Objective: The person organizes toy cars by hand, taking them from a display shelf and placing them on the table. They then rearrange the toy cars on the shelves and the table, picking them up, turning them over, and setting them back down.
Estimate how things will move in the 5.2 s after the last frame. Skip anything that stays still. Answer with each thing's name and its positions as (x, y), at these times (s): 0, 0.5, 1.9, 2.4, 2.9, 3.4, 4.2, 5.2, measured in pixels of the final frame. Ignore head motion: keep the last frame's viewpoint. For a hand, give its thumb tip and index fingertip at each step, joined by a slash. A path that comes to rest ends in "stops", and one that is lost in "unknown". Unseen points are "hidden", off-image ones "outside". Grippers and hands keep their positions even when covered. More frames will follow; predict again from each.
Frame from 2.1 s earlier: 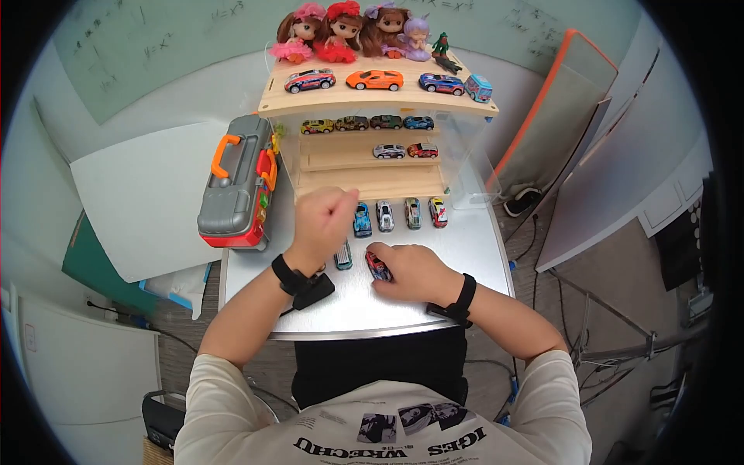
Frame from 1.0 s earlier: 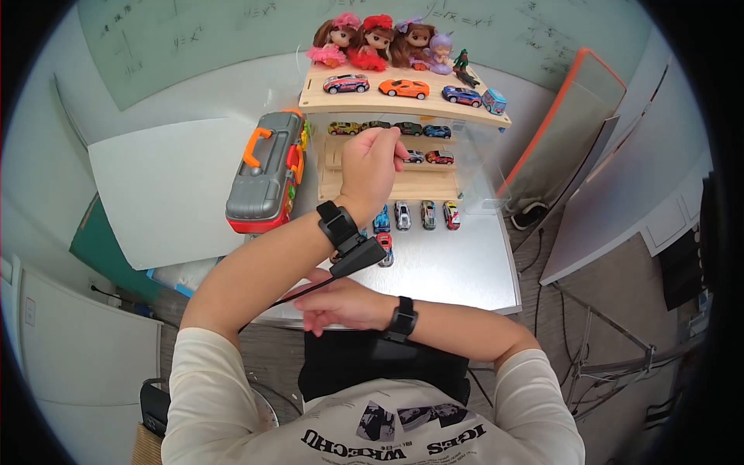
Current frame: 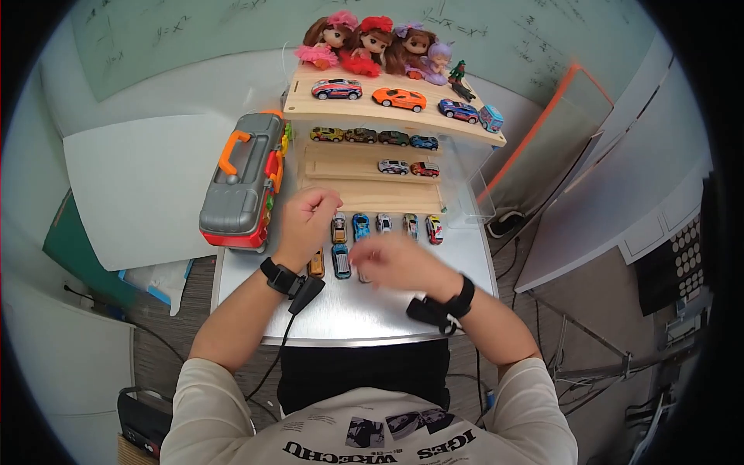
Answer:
silver toy car: (393, 167) (386, 168) (387, 260) stops
red toy car with white roof: (424, 170) (424, 170) (424, 170) (418, 170) (418, 244) (412, 254) stops
blue toy car: (423, 142) (423, 142) (423, 142) (423, 142) (423, 142) (423, 142) (420, 142) (438, 262)
left hand: (331, 196)/(336, 204) (346, 217)/(344, 212) (364, 276)/(364, 217) (363, 279)/(365, 223) stops
right hand: (362, 268)/(353, 265) (396, 175)/(397, 164) (399, 242)/(404, 217) (430, 176)/(428, 166) (417, 243)/(432, 243) (410, 257)/(424, 254) (428, 158)/(426, 141) (433, 265)/(452, 264)

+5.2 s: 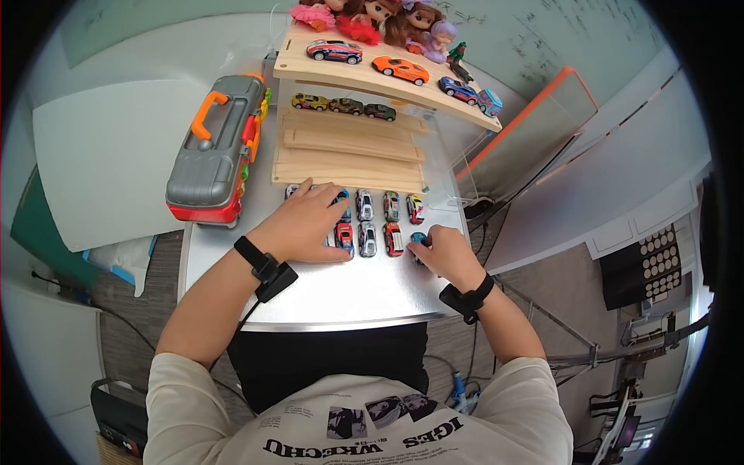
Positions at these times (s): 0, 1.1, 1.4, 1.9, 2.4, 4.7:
right hand: (415, 246)/(433, 246) (420, 232)/(435, 247) (437, 204)/(440, 219) (449, 206)/(448, 216) (448, 210)/(449, 222) (445, 211)/(445, 221)

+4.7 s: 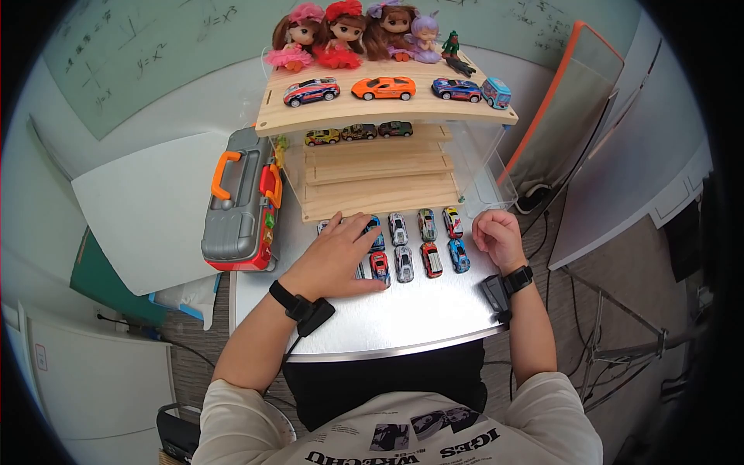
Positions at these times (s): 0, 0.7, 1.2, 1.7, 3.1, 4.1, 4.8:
dark green toy car: (395, 129) (395, 129) (395, 129) hidden (415, 300) (437, 299) (434, 295)
olive camouflage toy car: (359, 133) (359, 133) (359, 133) (356, 132) (391, 305) stops
right hand: (481, 222)/(482, 232) (479, 226)/(481, 236) (400, 176)/(392, 153) (357, 146)/(363, 122) (399, 323)/(403, 300) (440, 313)/(435, 293) (443, 305)/(436, 291)

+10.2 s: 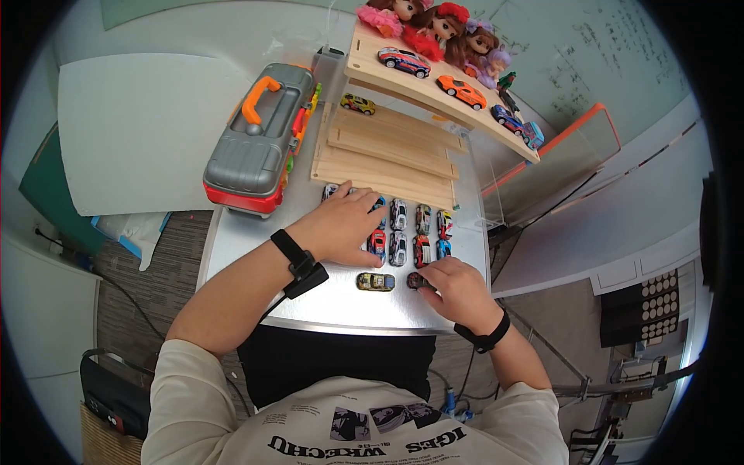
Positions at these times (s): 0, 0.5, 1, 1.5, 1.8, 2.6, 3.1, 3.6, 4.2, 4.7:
yellow toy car: (358, 105) (358, 105) (354, 102) (412, 195) (422, 236) (393, 253) (350, 269) (319, 279) (337, 273) (348, 277)
left hand: (376, 261)/(382, 207) (375, 259)/(380, 208) (373, 261)/(378, 208) (375, 262)/(383, 211) (379, 266)/(386, 209) (400, 266)/(420, 232) (308, 276)/(307, 272) (322, 294)/(322, 264) (338, 287)/(334, 266) (346, 288)/(346, 267)
right hand: (428, 290)/(425, 274) (401, 170)/(400, 144) (359, 114)/(365, 99) (414, 205)/(414, 191) (426, 248)/(423, 227) (415, 261)/(398, 245) (453, 207)/(444, 209) (499, 206)/(486, 211) (493, 214)/(480, 215) (485, 214)/(473, 213)

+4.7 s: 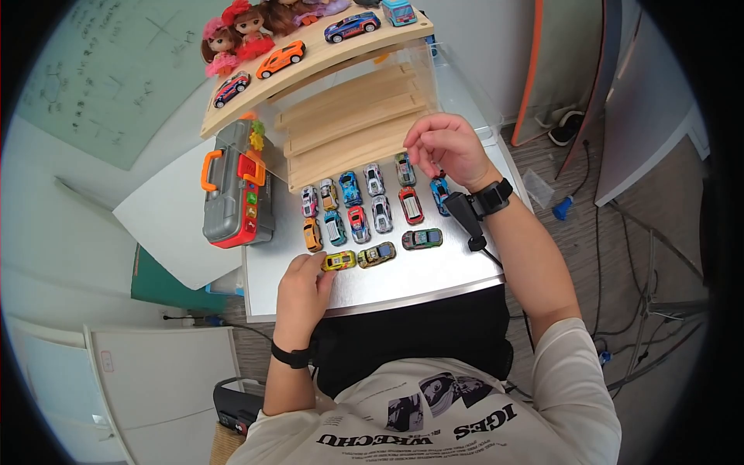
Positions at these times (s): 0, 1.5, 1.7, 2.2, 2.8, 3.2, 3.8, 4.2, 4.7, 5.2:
left hand: (330, 274)/(323, 256) (312, 174)/(316, 166) (307, 180)/(312, 169) (299, 184)/(301, 168) (302, 186)/(305, 169) (304, 186)/(307, 170) stops
right hand: (424, 134)/(409, 142) (407, 145)/(400, 142) (407, 145)/(399, 142) (408, 154)/(396, 147) (406, 157)/(394, 151) (405, 159)/(394, 154) (405, 161)/(393, 155) (404, 162)/(393, 156) (402, 165)/(393, 160) (400, 167)/(393, 163)

